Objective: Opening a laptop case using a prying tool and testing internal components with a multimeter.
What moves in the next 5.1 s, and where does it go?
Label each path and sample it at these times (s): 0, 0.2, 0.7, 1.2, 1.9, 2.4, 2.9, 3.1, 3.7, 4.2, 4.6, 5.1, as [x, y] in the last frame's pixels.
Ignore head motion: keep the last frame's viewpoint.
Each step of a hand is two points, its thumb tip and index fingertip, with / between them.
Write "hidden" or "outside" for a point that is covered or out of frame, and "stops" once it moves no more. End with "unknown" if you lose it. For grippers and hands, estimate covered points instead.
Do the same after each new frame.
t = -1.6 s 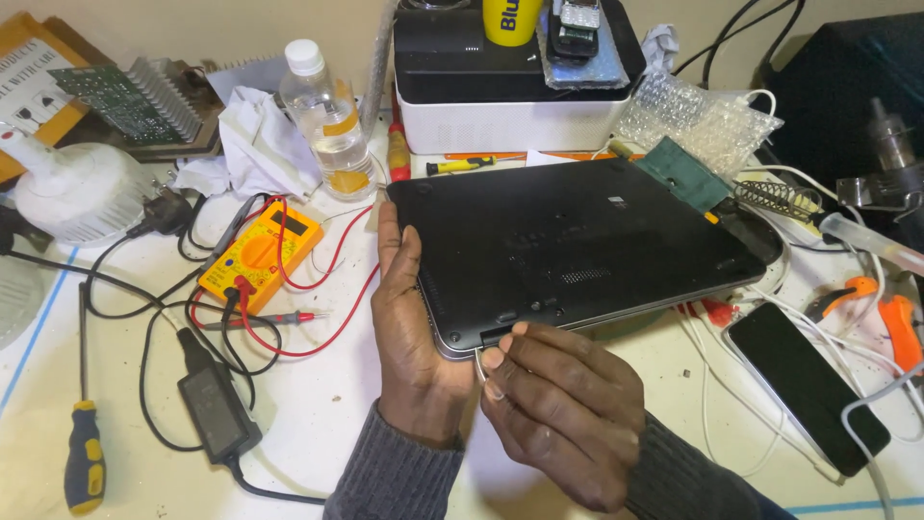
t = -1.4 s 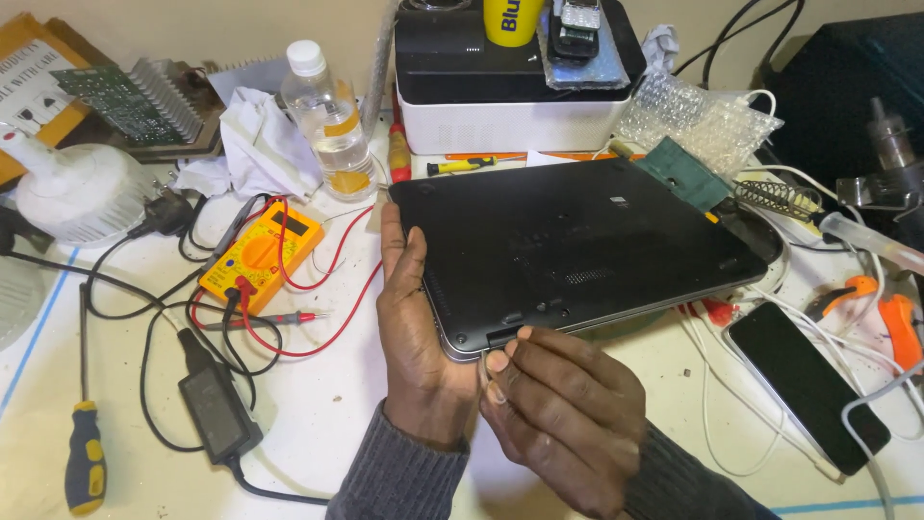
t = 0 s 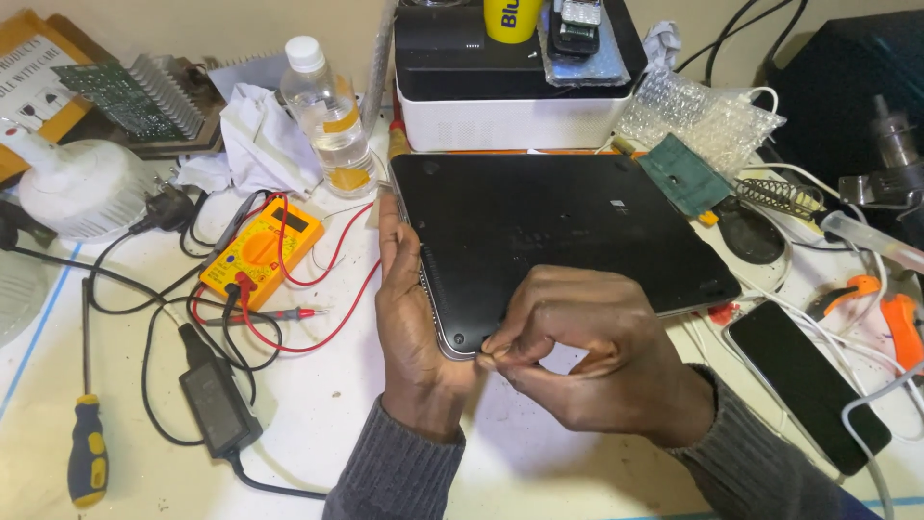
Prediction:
small metal prying blade: [481, 357] [479, 360] [479, 355] [485, 358] [493, 362] [493, 357] [556, 361] [547, 334] hidden hidden hidden hidden
left hand: [410, 228]/[388, 186] [407, 230]/[387, 188] [406, 230]/[391, 189] [411, 234]/[398, 195] [412, 235]/[403, 196] [411, 234]/[400, 197] [405, 236]/[397, 199] [400, 233]/[398, 191] [401, 237]/[392, 203] stops
right hand: [474, 355]/[527, 372] [479, 367]/[514, 390] [470, 366]/[487, 371] [470, 368]/[494, 372] [499, 357]/[495, 366] [521, 359]/[518, 359] [552, 378]/[571, 371] [555, 347]/[572, 341] [532, 340]/[549, 340] [530, 338]/[558, 331] [525, 335]/[556, 346] [518, 363]/[529, 370]

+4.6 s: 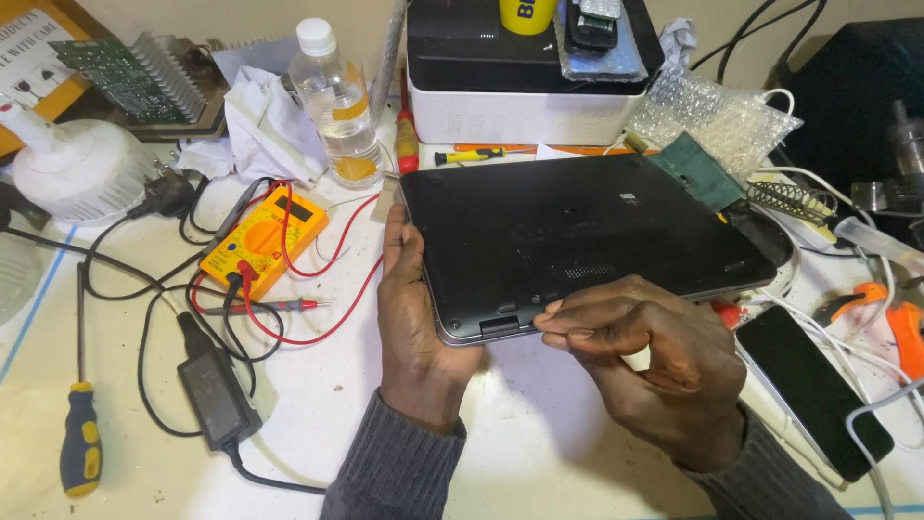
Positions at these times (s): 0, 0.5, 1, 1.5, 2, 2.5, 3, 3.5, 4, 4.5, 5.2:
small metal prying blade: hidden hidden hidden [568, 324] [565, 323] [559, 328] [559, 331] [533, 332] [530, 334] [535, 358] [535, 350]
right hand: [547, 336]/[579, 348] [536, 364]/[548, 372] [544, 355]/[558, 363] [574, 325]/[607, 328] [573, 323]/[611, 329] [569, 325]/[604, 344] [563, 345]/[592, 358] [542, 330]/[573, 338] [535, 332]/[571, 352] [538, 358]/[558, 380] [543, 353]/[572, 378]

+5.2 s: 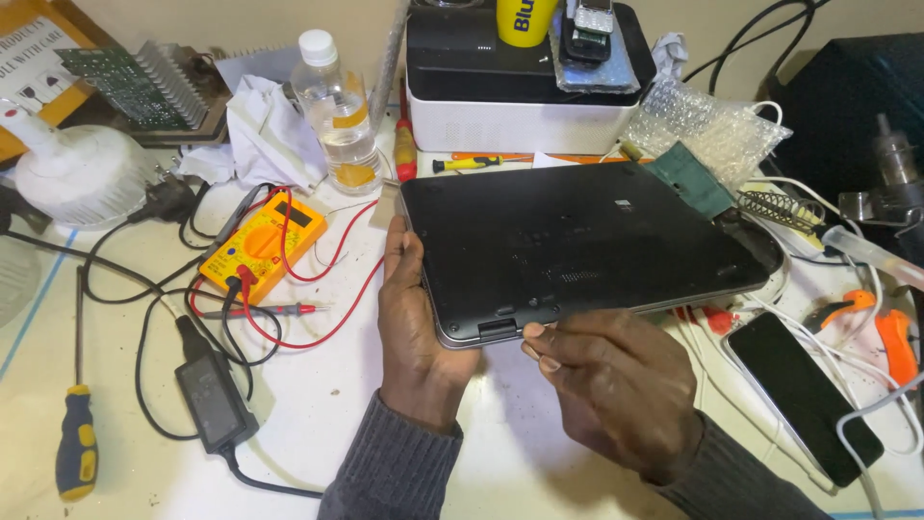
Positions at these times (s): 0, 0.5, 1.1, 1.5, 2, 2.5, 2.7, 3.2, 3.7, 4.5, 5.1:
laptop body with silver chassis: [569, 253] [569, 249] [569, 244] [577, 248] [570, 248] [579, 246] [584, 249] [587, 249] [575, 241] [589, 242] [585, 241]
small metal prying blade: [530, 348] [525, 334] [516, 326] [518, 332] [495, 330] [496, 331] [498, 334] [500, 334] [520, 325] [568, 324] [567, 325]
left hand: [414, 231]/[405, 202] [412, 234]/[406, 199] [443, 297]/[425, 219] [463, 333]/[423, 253] [437, 330]/[419, 300] [453, 347]/[426, 298] [460, 344]/[436, 301] [448, 304]/[449, 317] [459, 279]/[437, 303] [457, 276]/[447, 301] [451, 274]/[446, 301]
right hand: [538, 351]/[565, 375] [521, 335]/[551, 366] [502, 329]/[532, 350] [501, 335]/[525, 343] [487, 336]/[500, 337] [490, 334]/[501, 337] [491, 337]/[509, 344] [495, 338]/[514, 351] [527, 334]/[536, 346] [579, 325]/[583, 333] [570, 329]/[585, 343]

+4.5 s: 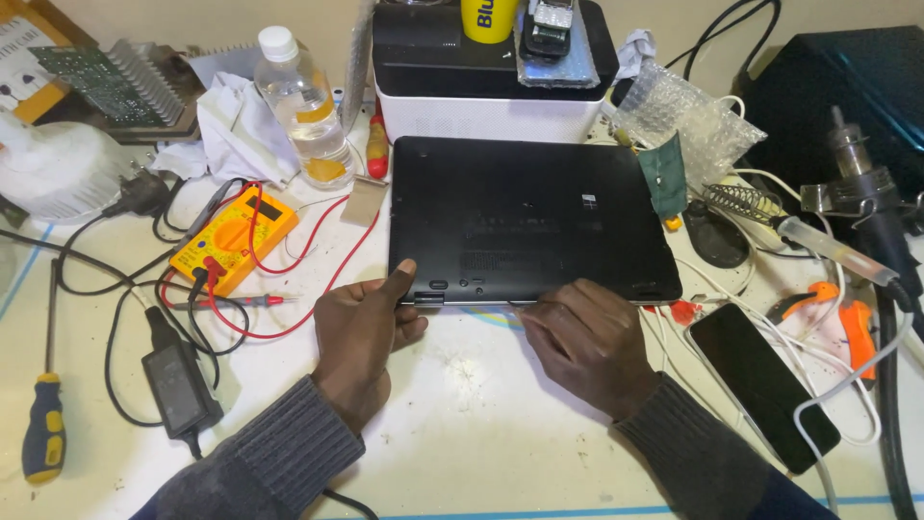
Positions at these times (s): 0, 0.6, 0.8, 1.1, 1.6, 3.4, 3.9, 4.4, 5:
laptop body with silver chassis: [528, 228] [524, 228] [524, 227] [518, 227] [518, 227] [518, 227] [518, 227] [518, 227] [509, 217]
black laptop bottom cover: [528, 221] [528, 221] [528, 220] [529, 220] [539, 225] [70, 168] [83, 154] [118, 173] [116, 166]
small metal prying blade: [513, 309] [517, 312] [517, 308] [568, 318] hidden hidden [572, 364] [587, 363] [587, 363]
left hand: [408, 264]/[402, 290] [402, 261]/[401, 289] [399, 259]/[399, 288] [398, 259]/[395, 291] [399, 254]/[402, 253] outside/[30, 403] [40, 251]/outside [49, 264]/[140, 325] [362, 205]/[329, 186]
right hand: [524, 310]/[527, 318] [519, 316]/[533, 329] [518, 324]/[531, 336] [567, 322]/[580, 339] [707, 266]/[725, 267] [651, 310]/[662, 308] [577, 355]/[568, 355] [594, 328]/[592, 320] [633, 223]/[666, 204]

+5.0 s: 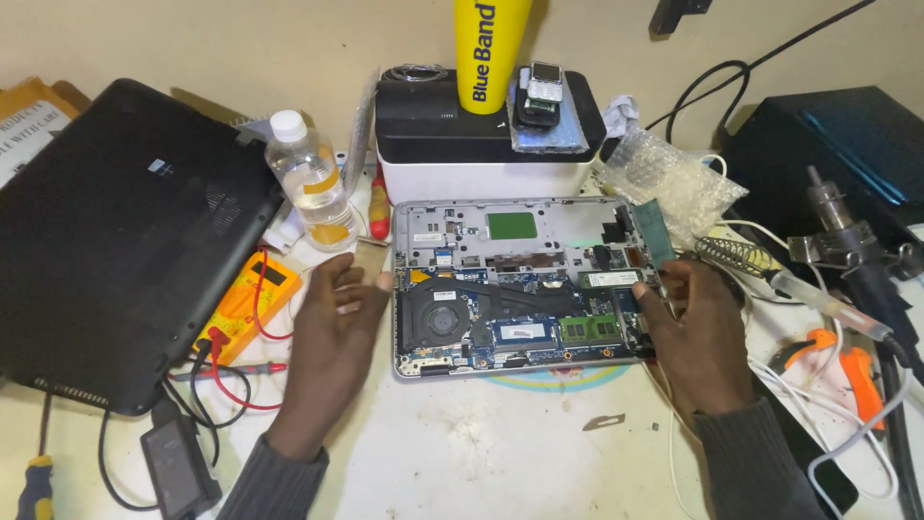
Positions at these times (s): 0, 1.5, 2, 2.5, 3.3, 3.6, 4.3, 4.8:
laptop body with silver chassis: [523, 286] hidden hidden [486, 443] [511, 415] [516, 406] [502, 377] [518, 365]
small metal prying blade: [603, 422] [603, 422] [607, 347] hidden hidden hidden hidden hidden
right hand: [638, 288]/[667, 268] [600, 399]/[587, 401] [606, 381]/[602, 376] [606, 347]/[599, 338] [629, 339]/[614, 319] [639, 335]/[616, 309] [619, 331]/[608, 300] [686, 303]/[659, 319]

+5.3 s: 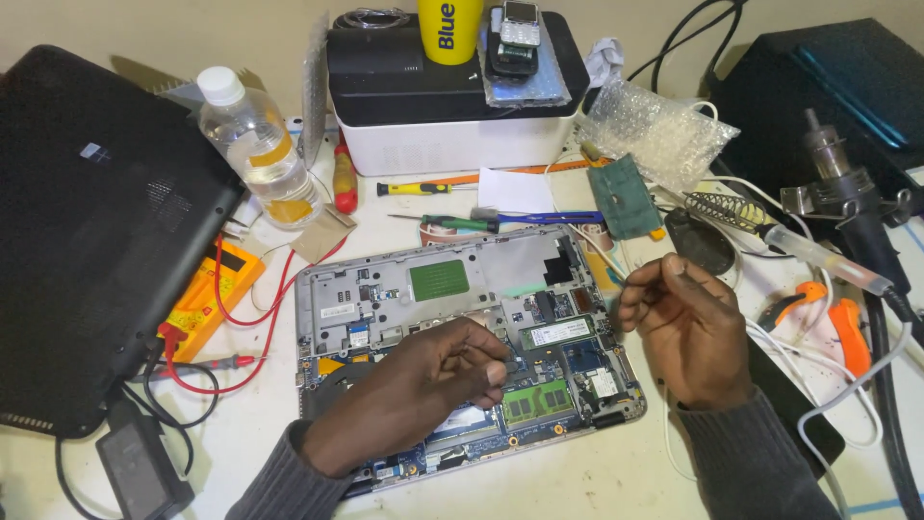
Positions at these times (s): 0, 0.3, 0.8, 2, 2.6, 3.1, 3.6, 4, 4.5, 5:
white charging cable: [667, 430] [667, 430] [667, 430] [667, 430] [667, 430] [667, 430] [667, 430] [667, 412] [659, 408] [670, 415]
left hand: [501, 372]/[507, 370] [416, 297]/[424, 298] [324, 257]/[327, 258] [292, 257]/[299, 252] [305, 266]/[297, 286] [296, 237]/[301, 261] [287, 258]/[294, 264] [303, 269]/[297, 252] [258, 258]/[259, 234] [333, 283]/[326, 252]
right hand: [671, 262]/[643, 281] [673, 275]/[649, 332] [676, 260]/[648, 310] [661, 274]/[648, 278] [617, 297]/[614, 290] [628, 290]/[623, 267] [700, 262]/[684, 248] [649, 288]/[648, 283] [700, 267]/[685, 249] [666, 340]/[658, 325]

